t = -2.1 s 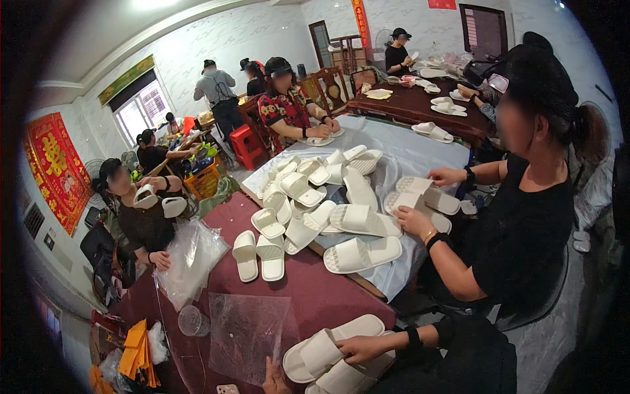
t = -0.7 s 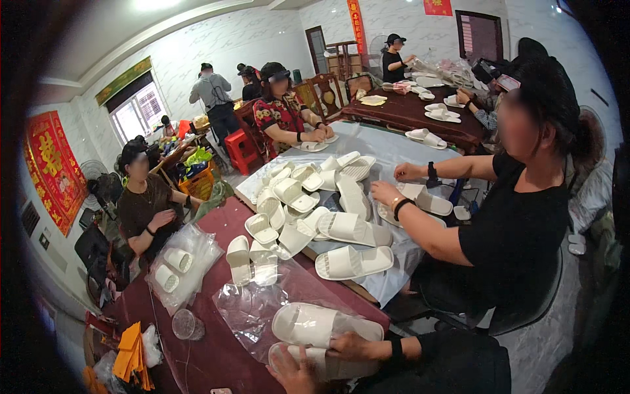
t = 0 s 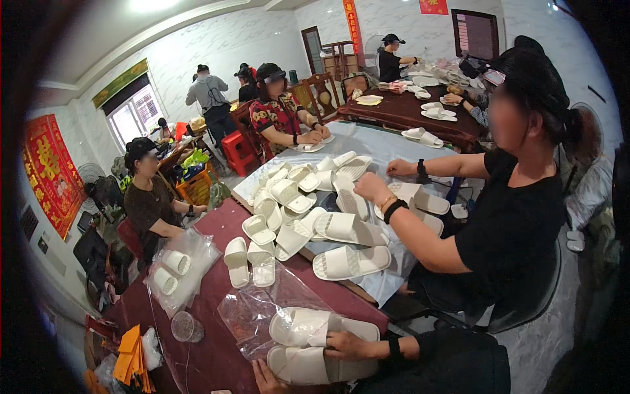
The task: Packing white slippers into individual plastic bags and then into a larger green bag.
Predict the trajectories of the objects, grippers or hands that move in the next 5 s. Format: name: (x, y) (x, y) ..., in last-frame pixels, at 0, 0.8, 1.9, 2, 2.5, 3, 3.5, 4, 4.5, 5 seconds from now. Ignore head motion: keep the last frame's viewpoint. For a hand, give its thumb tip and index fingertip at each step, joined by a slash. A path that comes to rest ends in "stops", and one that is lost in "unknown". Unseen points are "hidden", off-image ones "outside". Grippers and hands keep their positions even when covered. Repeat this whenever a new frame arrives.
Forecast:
pair of white slippers: (320, 346) (325, 338) (321, 338) (321, 338) (312, 349) (305, 348) (311, 352) stops
clear plastic bag: (270, 313) (266, 318) (256, 325) (256, 325) (239, 332) (237, 330) (234, 337) (234, 339) (246, 330) (245, 329)
left hand: (274, 374)/(263, 358) (296, 371)/(280, 359) (303, 374)/(291, 359) (302, 374)/(291, 359) (271, 368)/(268, 362) (266, 368)/(266, 361) (255, 379)/(274, 379) (262, 373)/(241, 379) (293, 373)/(275, 361) (271, 368)/(265, 361)
right hand: (324, 353)/(320, 343) (328, 338)/(328, 331) (325, 342)/(327, 337) (325, 341)/(326, 336) (317, 356)/(310, 347) (316, 345)/(316, 342) (315, 348)/(322, 346) (313, 348)/(317, 345) stops

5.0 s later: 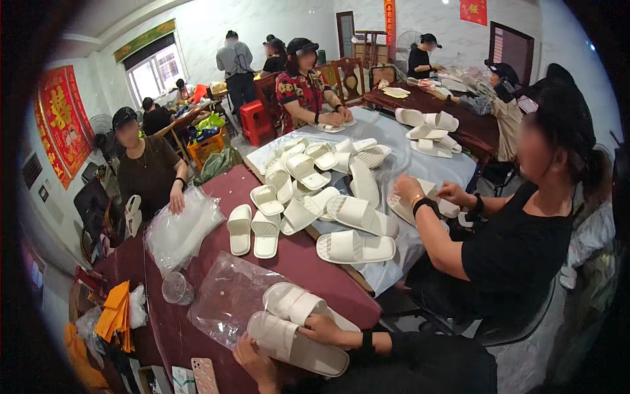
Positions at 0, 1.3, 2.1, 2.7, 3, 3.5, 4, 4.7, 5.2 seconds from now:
left hand: (257, 342)/(253, 335) (238, 346)/(230, 343) (252, 334)/(238, 325) (268, 348)/(258, 335) (264, 345)/(256, 335) (260, 352)/(246, 348) (265, 352)/(260, 345) (264, 347)/(260, 341) (268, 347)/(262, 342)
right hand: (299, 329)/(302, 325) (297, 334)/(303, 333) (315, 311)/(318, 313) (304, 320)/(312, 322) (305, 328)/(312, 332) (296, 345)/(294, 330) (317, 303)/(317, 282) (303, 310)/(302, 279) (309, 293)/(305, 285)

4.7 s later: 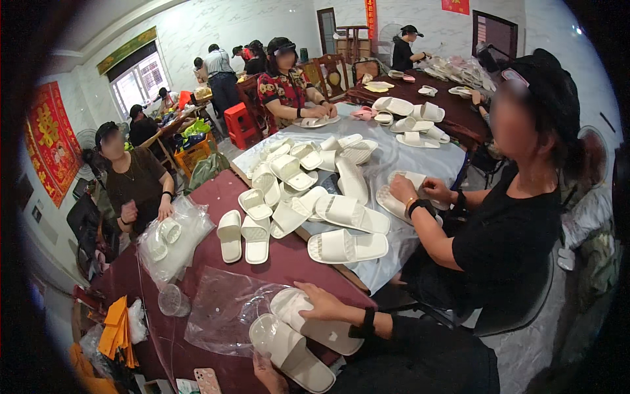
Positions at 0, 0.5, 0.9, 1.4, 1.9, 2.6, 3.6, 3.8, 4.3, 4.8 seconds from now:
pair of white slippers: (303, 337) (303, 336) (303, 335) (305, 336) (303, 343) (309, 341) (308, 339) (310, 340) (252, 331) outside
clear plastic bag: (234, 311) (233, 311) (234, 311) (234, 313) (247, 314) (259, 317) (278, 320) (281, 319) (252, 318) outside
left hand: (264, 354)/(261, 347) (269, 353)/(263, 348) (268, 353)/(265, 349) (270, 355)/(261, 348) (267, 360)/(269, 354) (278, 367)/(282, 360) (297, 380)/(296, 373) (299, 378)/(300, 373) (237, 354)/(230, 346) outside
right hand: (300, 314)/(296, 282) (305, 295)/(301, 288) (306, 301)/(301, 282) (300, 294)/(300, 291) (315, 303)/(316, 301) (329, 299)/(331, 300) (354, 326)/(352, 321) (357, 329)/(355, 323) (291, 288)/(293, 294) (233, 315)/(241, 320)

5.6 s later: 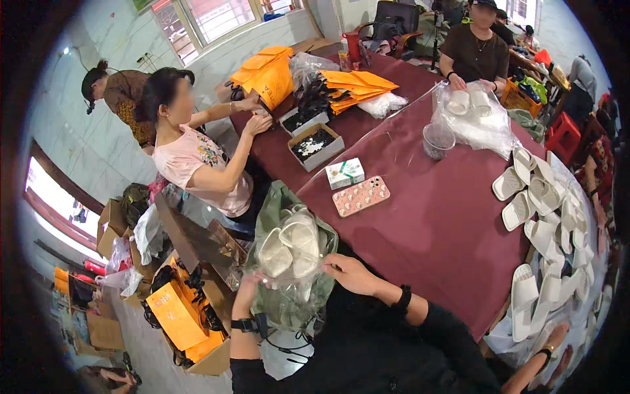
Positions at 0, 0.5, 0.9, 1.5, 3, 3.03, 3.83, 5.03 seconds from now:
large green woven bag: (292, 266) (296, 259) (278, 255) (274, 264) (279, 267) (281, 266) (304, 259) (270, 238)
left hand: (260, 274)/(266, 282) (256, 271)/(239, 270) (231, 264)/(229, 269) (218, 277)/(215, 269) (192, 301)/(190, 297) (193, 301)/(192, 296) (249, 264)/(246, 262) (409, 236)/(413, 219)
right hand: (324, 268)/(327, 267) (346, 273)/(345, 269) (337, 279)/(337, 275) (320, 295)/(311, 271) (366, 248)/(366, 254) (369, 247)/(369, 254) (368, 253)/(370, 256) (472, 190)/(470, 185)

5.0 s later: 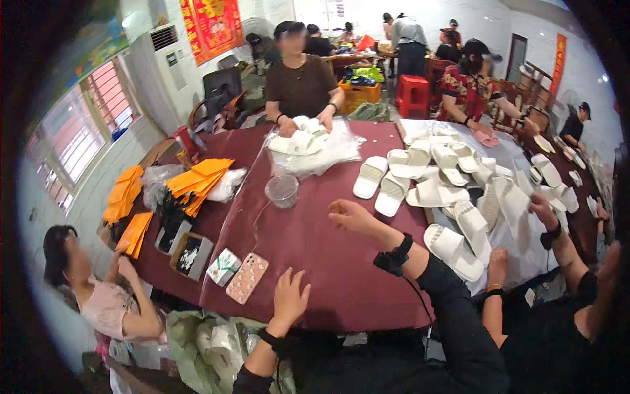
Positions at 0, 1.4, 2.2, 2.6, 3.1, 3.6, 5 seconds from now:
stack of clear plastic bags: (317, 150) (317, 150) (317, 150) (317, 150) (317, 158) (316, 157) (367, 270)
left hand: (306, 288)/(298, 273) (322, 287)/(309, 275) (329, 286)/(314, 272) (331, 289)/(315, 275) (333, 290)/(317, 275) unknown
right hand: (328, 217)/(327, 212) (340, 178)/(344, 175) (312, 162)/(322, 155) (312, 160)/(320, 156) (327, 156)/(329, 164) (327, 154)/(327, 157) (435, 248)/(430, 259)

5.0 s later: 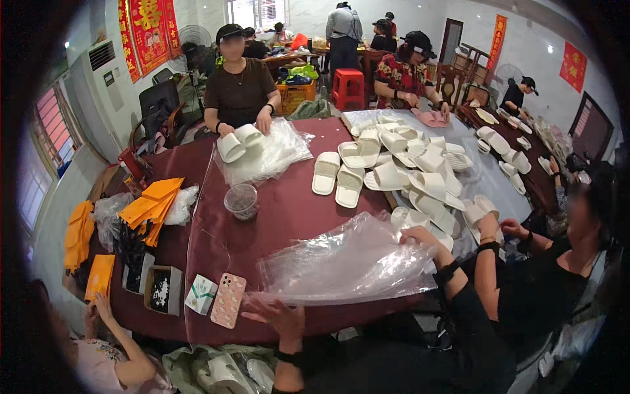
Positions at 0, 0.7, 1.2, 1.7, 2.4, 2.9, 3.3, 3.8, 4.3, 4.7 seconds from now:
stack of clear plastic bags: (345, 264) (338, 281) (309, 260) (326, 252) (338, 250) stops
pair of white slippers: (433, 194) (433, 194) (433, 194) (433, 194) (433, 194) (433, 194) (431, 182) (394, 208) (362, 257) (359, 258)
left hand: (304, 296)/(272, 300) (295, 326)/(297, 314) (335, 304)/(331, 294) (324, 308)/(308, 292) (324, 302)/(314, 285) (320, 301)/(308, 285) (318, 299)/(305, 285) stops
right hand: (405, 229)/(402, 241) (357, 240)/(355, 236) (309, 239)/(297, 228) (344, 295)/(341, 273) (345, 289)/(351, 268) (381, 229)/(400, 209) (420, 182)/(440, 182) (394, 213)/(393, 213) (364, 265)/(369, 253) (347, 258)/(359, 242)

